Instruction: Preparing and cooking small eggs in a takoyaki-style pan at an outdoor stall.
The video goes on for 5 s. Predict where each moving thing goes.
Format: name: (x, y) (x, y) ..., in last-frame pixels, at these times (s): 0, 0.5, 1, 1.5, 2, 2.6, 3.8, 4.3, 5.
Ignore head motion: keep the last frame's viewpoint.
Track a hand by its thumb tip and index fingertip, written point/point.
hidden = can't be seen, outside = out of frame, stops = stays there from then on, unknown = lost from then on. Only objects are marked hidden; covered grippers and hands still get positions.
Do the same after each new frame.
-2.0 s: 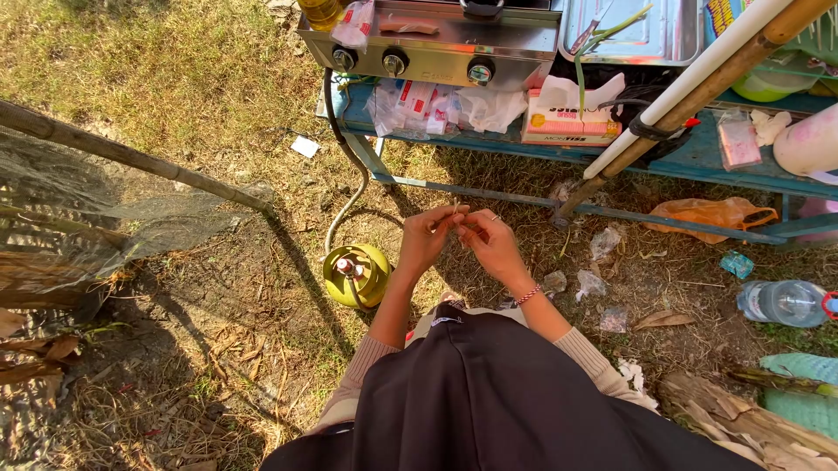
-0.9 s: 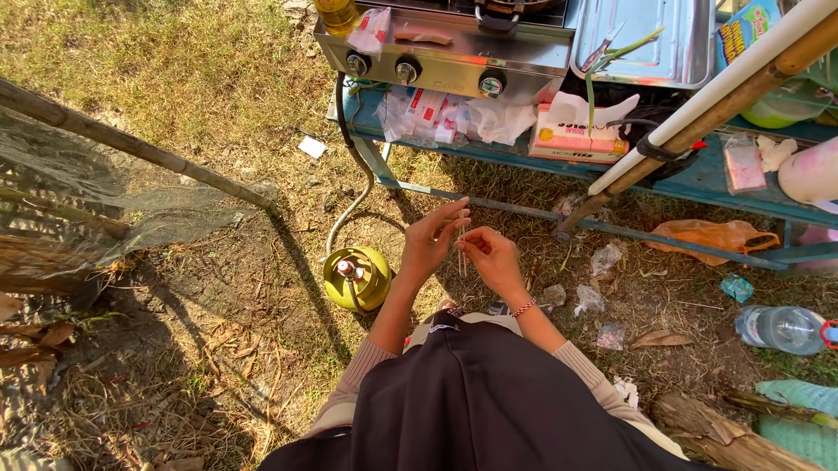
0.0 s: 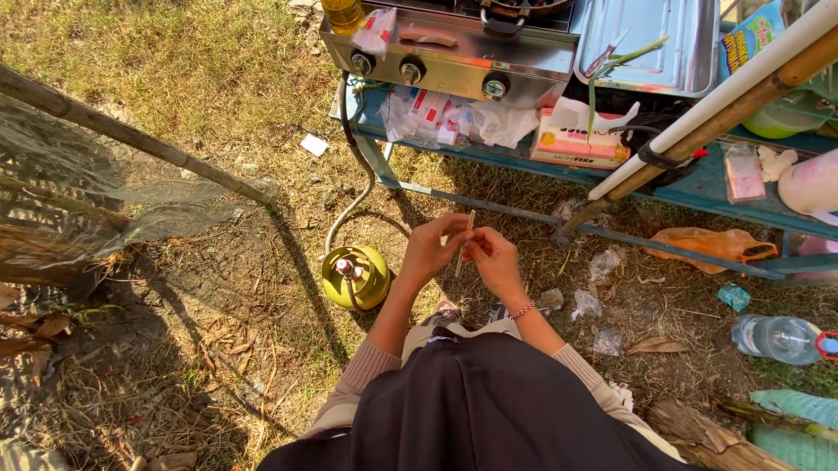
left hand: (470, 235)/(469, 217) (464, 235)/(464, 225) (468, 238)/(465, 230) (463, 241)/(467, 233) (477, 241)/(476, 224) (475, 239)/(486, 224) stops

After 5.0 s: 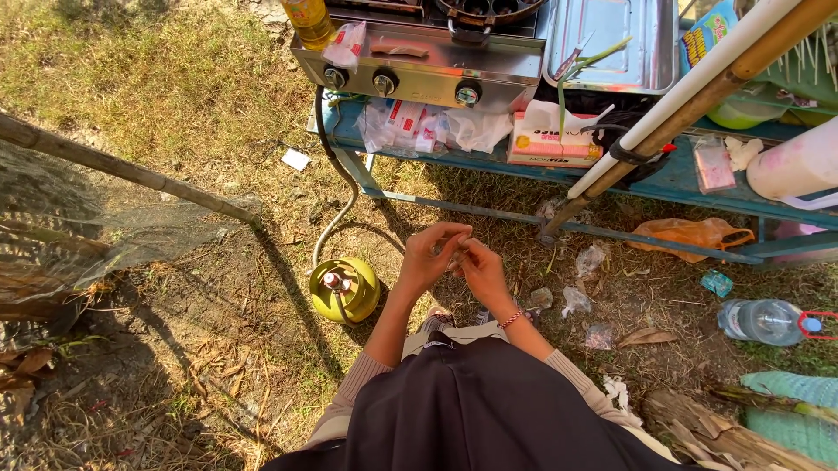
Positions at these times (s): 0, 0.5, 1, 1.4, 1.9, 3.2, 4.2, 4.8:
thin bamboo skewers: (457, 254) (459, 251) (458, 252) (455, 259) (461, 255) (580, 219) (716, 179) (729, 179)
left hand: (463, 237)/(467, 225) (463, 246)/(466, 235) (463, 242)/(464, 230) (465, 239)/(470, 223) (466, 246)/(468, 225) (575, 213)/(577, 208) (692, 207)/(686, 210) (719, 217)/(717, 207)
right hand: (455, 253)/(451, 243) (460, 251)/(455, 248) (459, 254)/(453, 249) (455, 257)/(450, 249) (459, 258)/(453, 252) (586, 229)/(588, 223) (706, 191)/(693, 193) (717, 193)/(702, 197)

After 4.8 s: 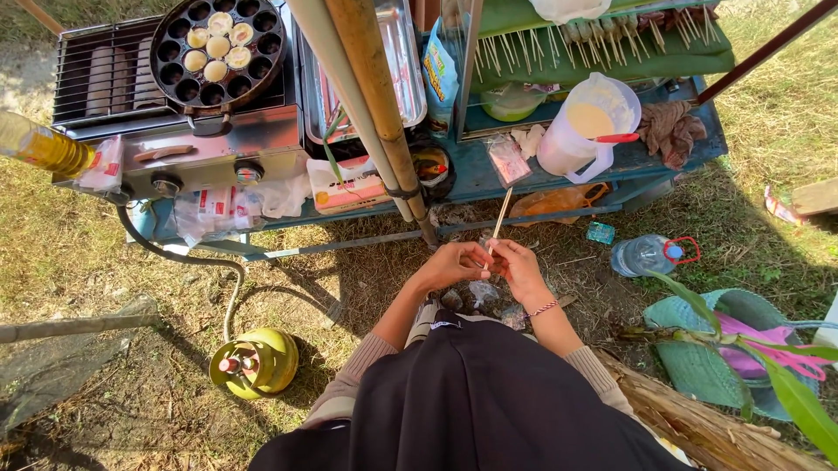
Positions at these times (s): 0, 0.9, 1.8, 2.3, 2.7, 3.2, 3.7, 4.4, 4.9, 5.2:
thin bamboo skewers: (496, 230) (435, 286) (408, 293) (421, 286) (436, 278) (454, 270) (465, 254) (489, 244) (495, 254) (496, 255)
left hand: (489, 277)/(490, 263) (443, 293)/(448, 286) (410, 279)/(415, 252) (426, 267)/(431, 245) (435, 277)/(437, 263) (460, 267)/(463, 257) (467, 242)/(475, 233) (472, 256)/(484, 249) (498, 263)/(483, 258) (499, 263)/(491, 259)
right hand: (495, 241)/(489, 244) (455, 281)/(451, 290) (408, 291)/(413, 292) (422, 284)/(425, 286) (437, 277)/(437, 276) (456, 269)/(453, 258) (481, 255)/(477, 251) (493, 250)/(492, 245) (504, 249)/(501, 248) (505, 249)/(504, 252)

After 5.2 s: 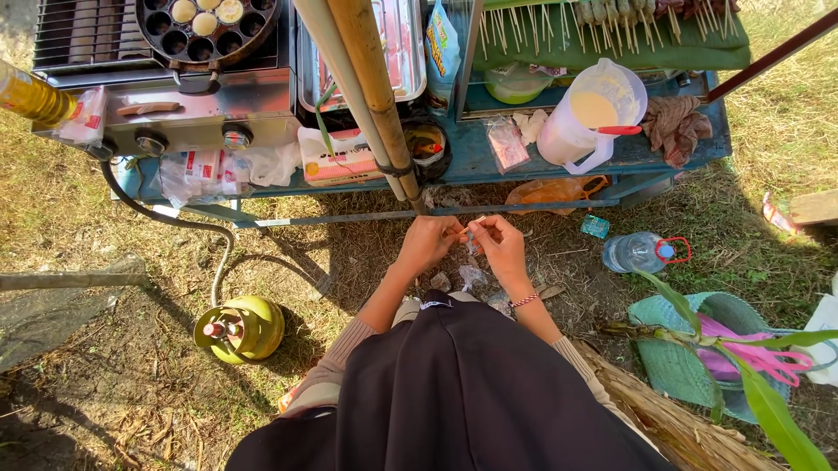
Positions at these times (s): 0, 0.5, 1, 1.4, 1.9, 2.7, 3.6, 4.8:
thin bamboo skewers: (463, 230) (465, 227) (451, 219) (454, 201) (478, 204) (479, 210) (472, 228) (464, 252)
left hand: (465, 238)/(458, 233) (454, 233)/(461, 230) (448, 224)/(449, 222) (451, 202)/(457, 203) (462, 218)/(467, 213) (473, 225)/(467, 218) (479, 224)/(476, 219) (467, 250)/(463, 250)
right hand: (472, 224)/(472, 228) (469, 224)/(469, 226) (520, 157)/(535, 125) (515, 174)/(509, 167) (491, 195)/(485, 191) (486, 197)/(484, 200) (492, 202)/(489, 199) (472, 237)/(473, 234)

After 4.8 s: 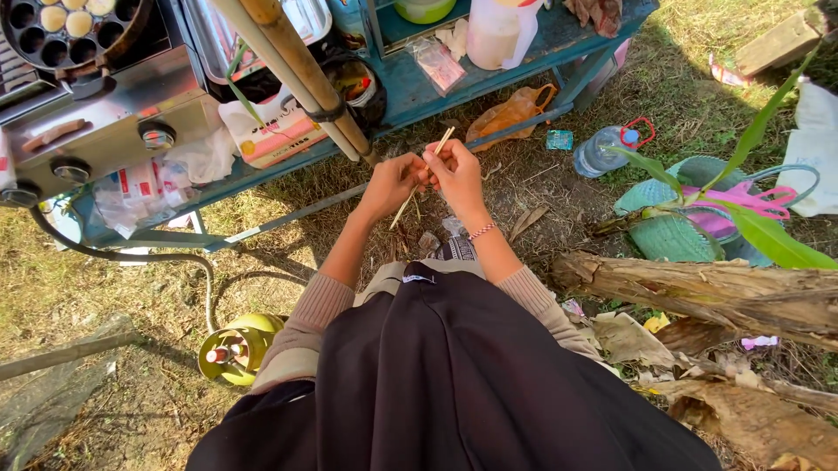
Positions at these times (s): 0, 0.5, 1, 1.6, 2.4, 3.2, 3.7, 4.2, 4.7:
thin bamboo skewers: (424, 174) (434, 163) (426, 174) (434, 185) (433, 191) (424, 203) (432, 198) (435, 201) (432, 194)
left hand: (427, 171)/(424, 174) (438, 164)/(436, 164) (433, 166)/(427, 173) (435, 192)/(428, 191) (427, 196)/(427, 202) (420, 215)/(413, 213) (421, 205)/(424, 207) (435, 206)/(426, 207) (424, 200)/(427, 203)
right hand: (426, 153)/(426, 152) (449, 140)/(449, 140) (436, 153)/(435, 153) (443, 163)/(448, 170) (447, 176)/(452, 162) (427, 186)/(433, 195) (440, 182)/(438, 185) (436, 186)/(443, 195) (433, 187)/(435, 191)

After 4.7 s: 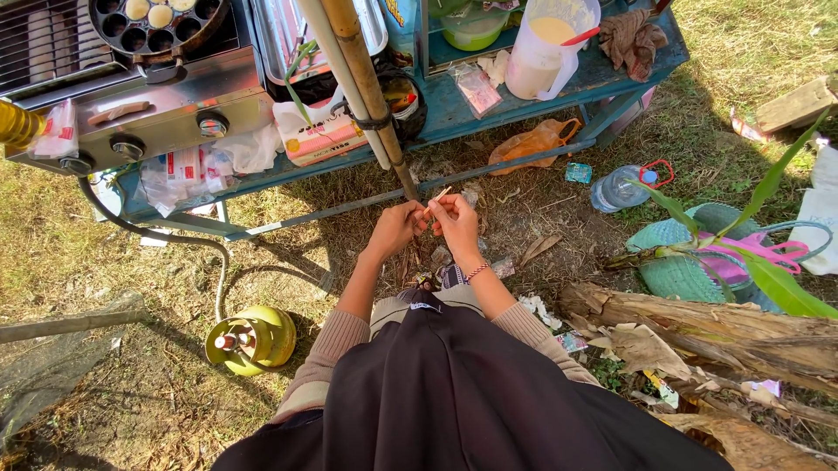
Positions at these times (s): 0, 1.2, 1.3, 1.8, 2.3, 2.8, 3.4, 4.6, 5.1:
thin bamboo skewers: (429, 207) (429, 211) (430, 211) (431, 214) (432, 216) (433, 216) (431, 215) (433, 229) (414, 223)
left hand: (421, 212)/(424, 216) (424, 219)/(420, 219) (424, 221)/(420, 219) (428, 220)/(426, 220) (428, 222)/(423, 223) (431, 221)/(427, 222) (428, 220)/(421, 222) (432, 233)/(429, 230) (420, 220)/(414, 219)
right hand: (432, 201)/(433, 204) (429, 208)/(432, 203) (430, 209)/(434, 203) (441, 204)/(449, 188) (441, 205)/(448, 191) (437, 209)/(445, 197) (439, 204)/(443, 201) (443, 211)/(441, 213) (428, 199)/(428, 202)

